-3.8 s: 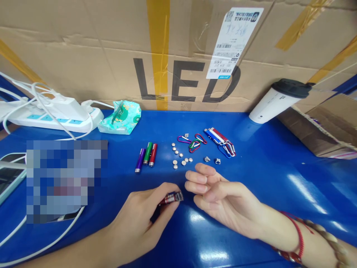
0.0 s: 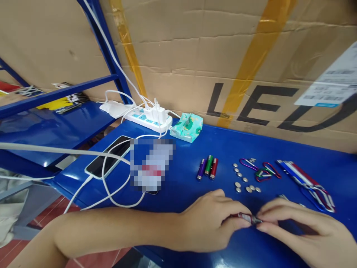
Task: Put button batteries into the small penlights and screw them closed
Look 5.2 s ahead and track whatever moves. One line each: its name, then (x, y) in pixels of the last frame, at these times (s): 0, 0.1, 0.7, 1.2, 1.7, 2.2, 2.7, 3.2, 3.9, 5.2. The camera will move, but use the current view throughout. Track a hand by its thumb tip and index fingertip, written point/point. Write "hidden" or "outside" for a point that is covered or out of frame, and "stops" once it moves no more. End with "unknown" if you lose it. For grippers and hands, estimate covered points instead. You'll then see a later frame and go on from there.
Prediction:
red penlight body: (241, 217) (241, 218) (245, 232) (240, 220) (239, 215) (242, 223) (243, 229) (242, 223) (243, 221) (239, 221)
silver penlight end cap: (255, 220) (256, 222) (257, 235) (254, 223) (256, 219) (260, 229) (257, 232) (255, 226) (258, 227) (252, 226)
left hand: (247, 219)/(254, 221) (248, 221)/(255, 224) (246, 228)/(247, 238) (245, 221)/(254, 225) (245, 217)/(252, 223) (246, 224)/(253, 234) (243, 227)/(250, 237) (245, 223)/(253, 232) (246, 221)/(254, 231) (240, 222)/(251, 222)
right hand: (254, 223)/(261, 227) (255, 223)/(262, 227) (250, 239)/(271, 252) (252, 221)/(265, 234) (267, 223)/(261, 222) (267, 226)/(262, 231) (252, 230)/(260, 240) (250, 226)/(259, 235) (274, 227)/(264, 226) (250, 223)/(255, 232)

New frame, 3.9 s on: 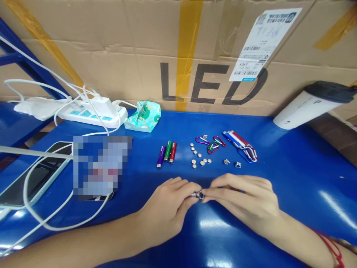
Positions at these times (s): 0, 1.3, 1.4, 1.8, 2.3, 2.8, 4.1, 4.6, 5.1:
left hand: (195, 194)/(202, 199) (192, 196)/(199, 192) (193, 194)/(198, 191) (193, 198)/(203, 196) (194, 195)/(199, 201) (191, 192)/(197, 195) (193, 191)/(200, 197) (195, 198)/(202, 195) (195, 201)/(201, 200)
right hand: (212, 191)/(205, 194) (198, 194)/(203, 200) (197, 193)/(203, 197) (199, 198)/(204, 206) (196, 199)/(212, 209) (206, 193)/(201, 194) (208, 193)/(202, 193) (201, 195)/(202, 202) (199, 198)/(207, 208)

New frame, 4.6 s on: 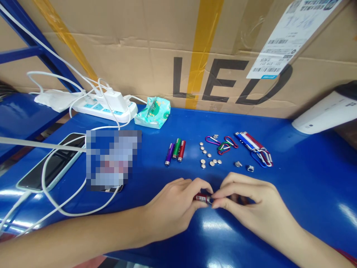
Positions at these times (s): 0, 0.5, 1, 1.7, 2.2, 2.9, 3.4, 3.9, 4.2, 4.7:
red penlight body: (200, 198) (202, 200) (202, 201) (200, 194) (202, 203) (202, 202) (200, 195) (204, 199) (196, 187) (198, 190)
silver penlight end cap: (210, 199) (211, 202) (210, 202) (210, 196) (212, 206) (210, 202) (213, 196) (214, 201) (218, 170) (222, 164)
left hand: (204, 198)/(212, 196) (205, 201)/(211, 201) (205, 201)/(210, 201) (201, 194)/(207, 198) (202, 203)/(208, 204) (201, 199)/(210, 202) (201, 195)/(209, 195) (208, 200)/(212, 199) (204, 190)/(208, 192) (206, 190)/(206, 199)
right hand: (211, 196)/(212, 203) (210, 199)/(217, 210) (208, 200)/(221, 212) (211, 199)/(211, 193) (210, 203)/(214, 208) (205, 206)/(217, 211) (211, 200)/(213, 194) (222, 198)/(215, 199) (225, 172)/(220, 173) (227, 165)/(230, 156)

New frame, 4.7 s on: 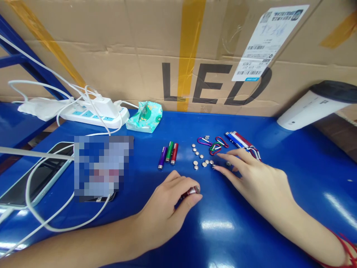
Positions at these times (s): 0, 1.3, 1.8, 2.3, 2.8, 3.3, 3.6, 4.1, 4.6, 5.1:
red penlight body: (190, 193) (189, 198) (189, 195) (188, 192) (190, 185) (194, 190) (195, 190) (198, 199) (198, 200) (194, 195)
silver penlight end cap: hidden hidden (203, 186) (201, 185) (203, 186) (205, 187) (206, 190) (207, 199) (206, 200) (205, 194)
left hand: (197, 192)/(198, 201) (199, 196)/(197, 206) (197, 195)/(198, 205) (194, 190)/(195, 199) (193, 187)/(198, 190) (197, 193)/(203, 190) (195, 192)/(203, 194) (200, 201)/(204, 205) (199, 202)/(205, 205) (198, 197)/(204, 197)
right hand: (218, 165)/(220, 156) (224, 170)/(212, 164) (207, 185)/(203, 183) (209, 185)/(205, 187) (213, 190)/(209, 189) (214, 188)/(210, 189) (211, 191)/(208, 193) (204, 195)/(212, 202) (206, 198)/(210, 205) (203, 194)/(211, 206)

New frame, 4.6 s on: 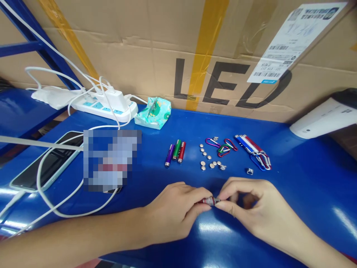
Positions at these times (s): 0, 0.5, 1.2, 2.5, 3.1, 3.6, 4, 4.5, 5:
red penlight body: (205, 201) (201, 196) (208, 208) (201, 194) (200, 193) (199, 193) (201, 197) (202, 202) (202, 201)
silver penlight end cap: (215, 201) (214, 195) (216, 207) (213, 194) (213, 194) (212, 194) (214, 199) (214, 205) (212, 202)
left hand: (206, 203)/(212, 206) (205, 198)/(211, 198) (203, 203)/(216, 207) (205, 195)/(213, 197) (205, 196)/(212, 194) (205, 195)/(210, 195) (206, 198)/(214, 201) (207, 203)/(209, 208) (208, 201)/(208, 209)
right hand: (214, 199)/(218, 207) (212, 195)/(219, 207) (210, 219)/(233, 227) (219, 197)/(215, 195) (217, 197)/(215, 197) (215, 199)/(214, 196) (216, 199)/(216, 206) (212, 203)/(216, 211) (211, 197)/(217, 207)

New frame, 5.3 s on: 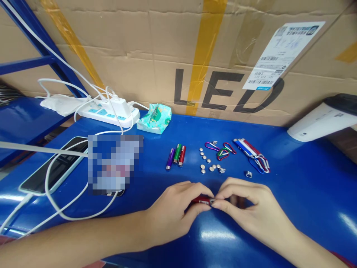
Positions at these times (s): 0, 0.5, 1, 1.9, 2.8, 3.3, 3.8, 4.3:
left hand: (208, 203)/(216, 203) (205, 202)/(212, 201) (205, 199)/(212, 198) (204, 194)/(211, 197) (204, 203)/(207, 208) (203, 199)/(211, 202) (203, 198)/(211, 200) (205, 203)/(204, 211)
right hand: (211, 198)/(216, 207) (211, 199)/(213, 205) (213, 199)/(213, 202) (221, 196)/(216, 194) (222, 201)/(217, 206) (213, 199)/(215, 204) (225, 202)/(215, 202) (232, 205)/(219, 207)

